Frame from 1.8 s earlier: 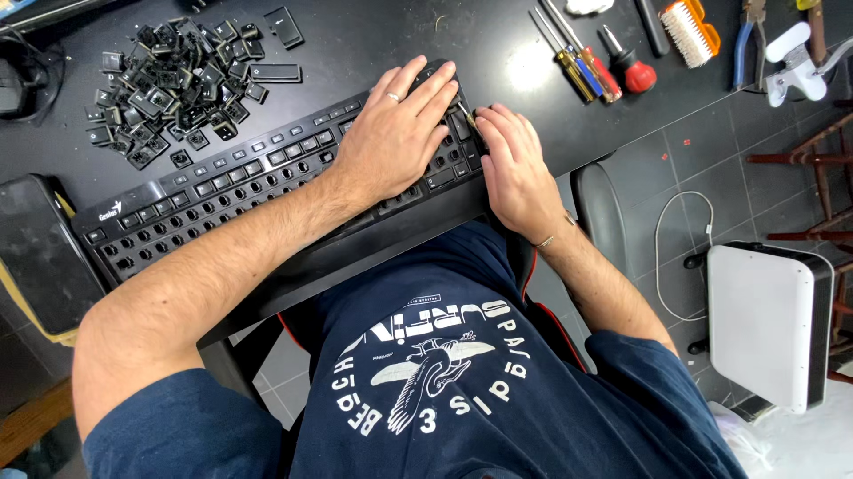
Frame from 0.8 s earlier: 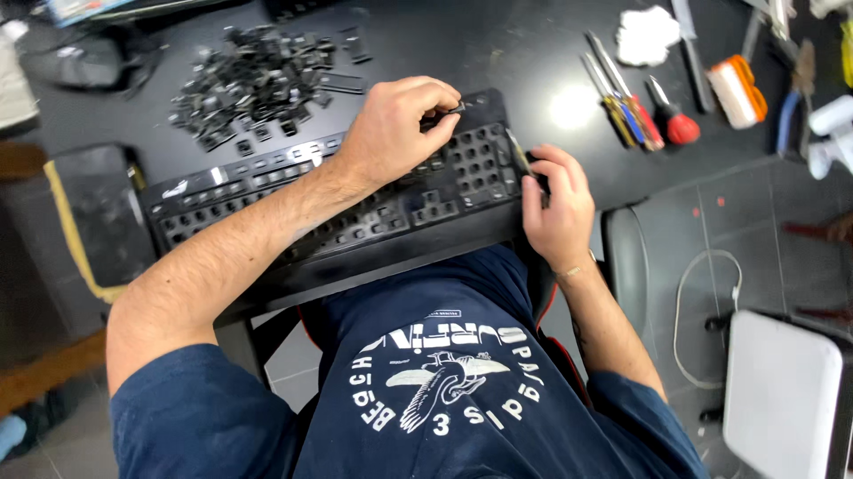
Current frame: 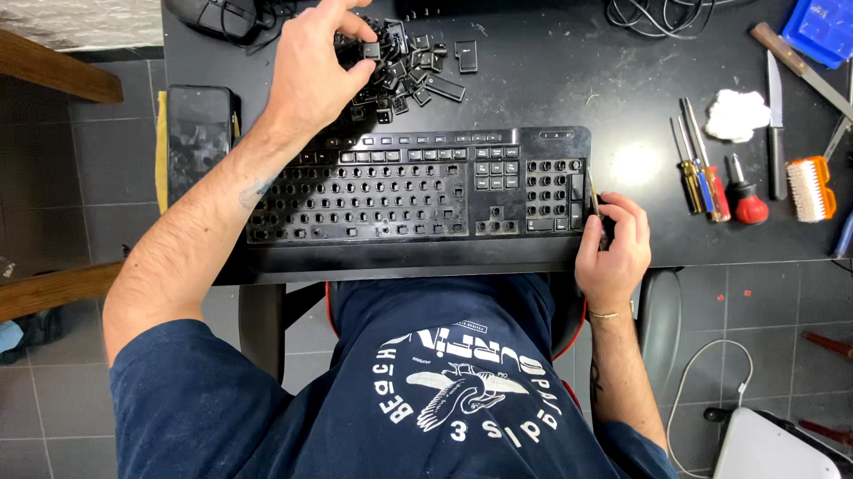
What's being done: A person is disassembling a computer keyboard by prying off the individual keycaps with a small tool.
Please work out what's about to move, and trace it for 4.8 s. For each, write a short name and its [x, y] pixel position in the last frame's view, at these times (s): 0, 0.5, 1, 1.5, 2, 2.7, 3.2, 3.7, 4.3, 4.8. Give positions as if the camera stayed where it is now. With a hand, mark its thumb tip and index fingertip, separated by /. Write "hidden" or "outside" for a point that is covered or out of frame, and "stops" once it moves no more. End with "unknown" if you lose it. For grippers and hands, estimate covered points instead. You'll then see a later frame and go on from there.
small screwdriver with clear handle and red cap: [596, 206] [612, 216] [613, 221] [591, 197] [602, 211] [585, 210] [600, 210] [601, 234] stops
left hand: [365, 62]/[370, 1] [501, 144]/[520, 123] [557, 246]/[581, 157] [556, 244]/[584, 168] [562, 241]/[583, 165] [559, 241]/[586, 167] [558, 244]/[579, 150] [574, 202]/[560, 165] [569, 188]/[571, 163] [551, 169]/[563, 160]
right hand: [600, 217]/[600, 210] [611, 222]/[615, 212] [618, 227]/[621, 224] [601, 192]/[627, 204] [602, 217]/[616, 225] [593, 230]/[591, 215] [603, 221]/[619, 233] [607, 245]/[606, 237] [597, 247]/[599, 239] [594, 236]/[601, 224]

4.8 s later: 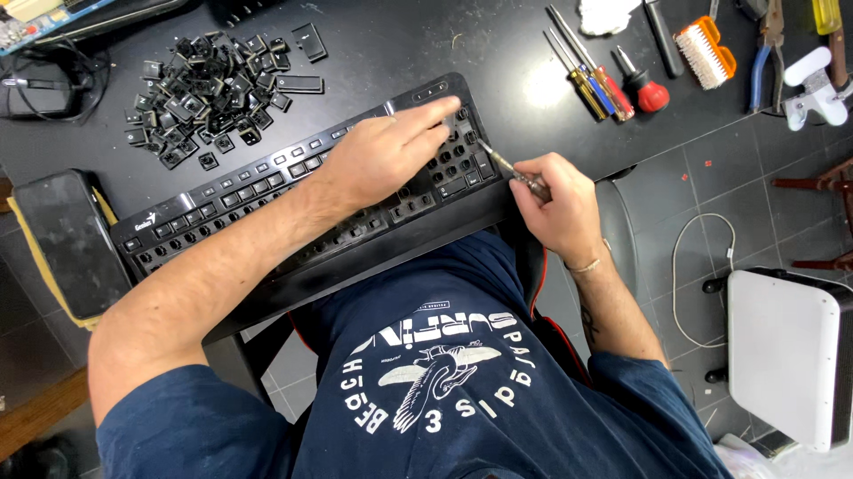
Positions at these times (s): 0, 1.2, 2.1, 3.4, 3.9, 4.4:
small screwdriver with clear handle and red cap: [517, 174] [508, 139] [534, 166] [513, 160] [502, 152] [513, 175]
left hand: [437, 134]/[444, 120] [248, 112]/[235, 53] [402, 250]/[396, 203] [481, 217]/[485, 148] stops
right hand: [515, 179]/[517, 166] [506, 143]/[509, 132] [534, 168]/[534, 159] [531, 151]/[538, 160] [511, 124]/[525, 128] [538, 189]/[538, 191]

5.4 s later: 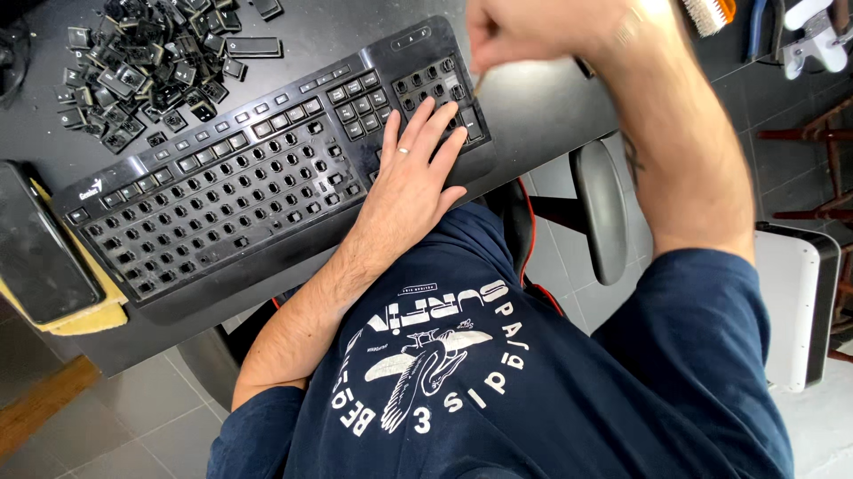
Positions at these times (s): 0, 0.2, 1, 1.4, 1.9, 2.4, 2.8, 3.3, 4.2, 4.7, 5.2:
small screwdriver with clear handle and red cap: [478, 82] [461, 75] [470, 57] [501, 70] [510, 109] [513, 88] outside outside [518, 113] [535, 114] [518, 132]
long black Enter keycap: [472, 124] [472, 124] [472, 124] [472, 124] [471, 132] [471, 110] [409, 29] outside outside stops
left hand: [460, 194]/[461, 133] [459, 192]/[461, 132] [458, 191]/[478, 141] [457, 194]/[476, 145] [451, 200]/[462, 149] [367, 234]/[360, 201] [333, 248]/[315, 223] [330, 241]/[313, 224] [402, 215]/[397, 176] [435, 188]/[447, 153] [440, 179]/[456, 144]
right hand: [476, 71]/[490, 66] [440, 60]/[437, 19] [444, 62]/[466, 44] [477, 54]/[505, 46] [483, 122]/[482, 85] [482, 108]/[484, 103] [425, 22]/[424, 12] outside [538, 98]/[528, 104] [550, 87]/[548, 104] [519, 141]/[513, 133]

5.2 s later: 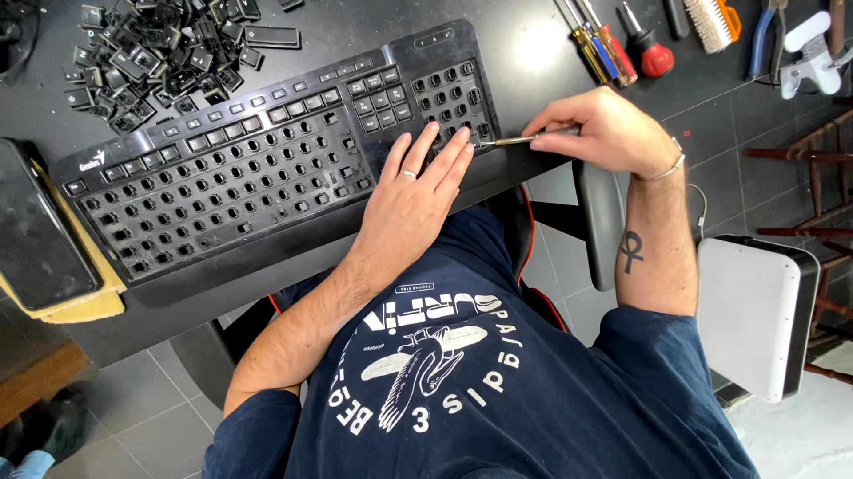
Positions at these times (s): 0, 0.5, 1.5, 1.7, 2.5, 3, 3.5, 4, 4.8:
small screwdriver with clear handle and red cap: [530, 137] [516, 136] [515, 127] [513, 126] [521, 125] [527, 94] [493, 97] outside [448, 57]
small square black keycap: [475, 140] [475, 140] [475, 140] [475, 140] [475, 140] [475, 140] [466, 99] outside hidden
left hand: [452, 180]/[470, 145] [446, 177]/[468, 147] [457, 185]/[469, 150] [454, 183]/[466, 148] [453, 194]/[460, 149] [440, 205]/[449, 164] [353, 214]/[350, 190] [341, 213]/[352, 211] [335, 210]/[354, 220]
right hand: [532, 146]/[525, 137] [522, 132]/[526, 137] [521, 132]/[508, 125] [513, 132]/[511, 127] [523, 130]/[528, 124] [498, 124]/[505, 99] [476, 96]/[474, 91] outside [425, 348]/[430, 331]

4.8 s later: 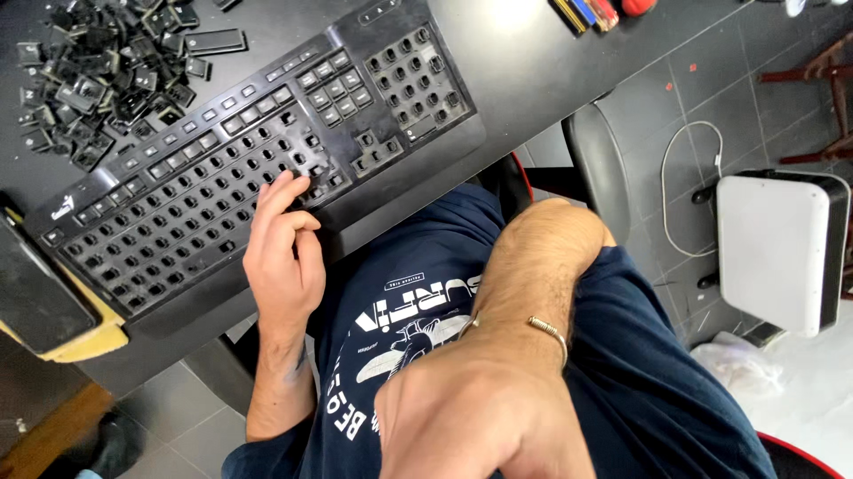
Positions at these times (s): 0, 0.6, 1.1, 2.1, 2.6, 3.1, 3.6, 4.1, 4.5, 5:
small screwdriver with clear handle and red cap: [384, 36] [468, 110] [461, 117] [464, 105] [466, 110] [452, 113] [452, 108] [413, 92] [414, 82] outside
wide black zero keycap: [420, 128] [420, 128] [420, 128] [420, 128] [420, 128] [420, 128] [420, 128] [390, 114] [377, 73] outside
left hand: [297, 220]/[318, 228] [404, 190]/[404, 159] [407, 183]/[406, 143] [404, 188]/[402, 138] [403, 189]/[404, 138] [406, 191]/[398, 144] [406, 193]/[391, 140] [337, 224]/[320, 197] [325, 232]/[313, 212] [316, 232]/[310, 212]
right hand: [373, 375]/[387, 348] [494, 106]/[491, 106] [475, 103]/[494, 114] [464, 117]/[473, 99] [461, 120]/[473, 107] [447, 129]/[452, 111] [462, 103]/[470, 103] [394, 129]/[399, 105] [385, 91]/[383, 77] outside

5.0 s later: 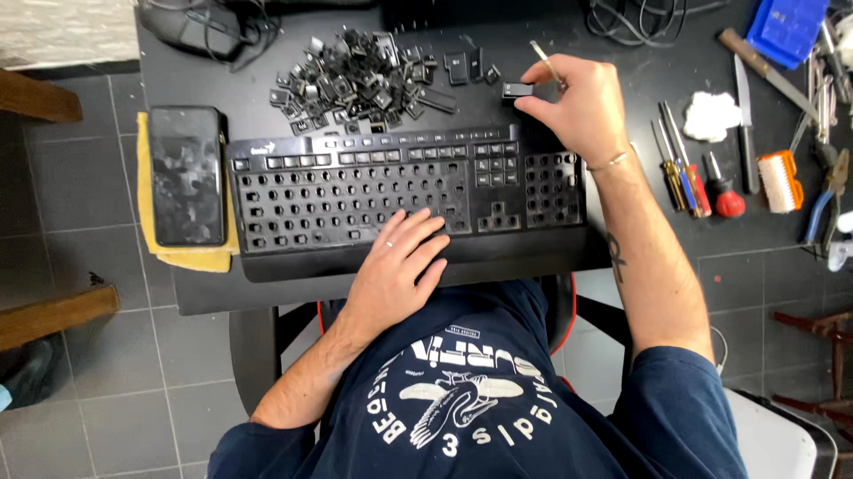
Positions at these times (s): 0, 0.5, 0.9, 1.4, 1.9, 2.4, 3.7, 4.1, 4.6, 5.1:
small screwdriver with clear handle and red cap: [550, 68] [567, 59] [566, 165] [541, 188] [525, 178] hidden [532, 184] [530, 184] [532, 186] [526, 194]
left hand: [444, 257]/[448, 240] [444, 257]/[447, 240] [444, 258]/[448, 241] [481, 259]/[489, 227] [488, 253]/[491, 203] [495, 249]/[492, 192] stops
right hand: [521, 102]/[526, 84] [541, 88]/[549, 61] [580, 173]/[569, 164] [550, 190]/[548, 186] [540, 178]/[540, 180] [554, 193]/[533, 187] [551, 190]/[537, 182] [552, 186]/[543, 180] [549, 186]/[531, 186] [544, 206]/[532, 191]

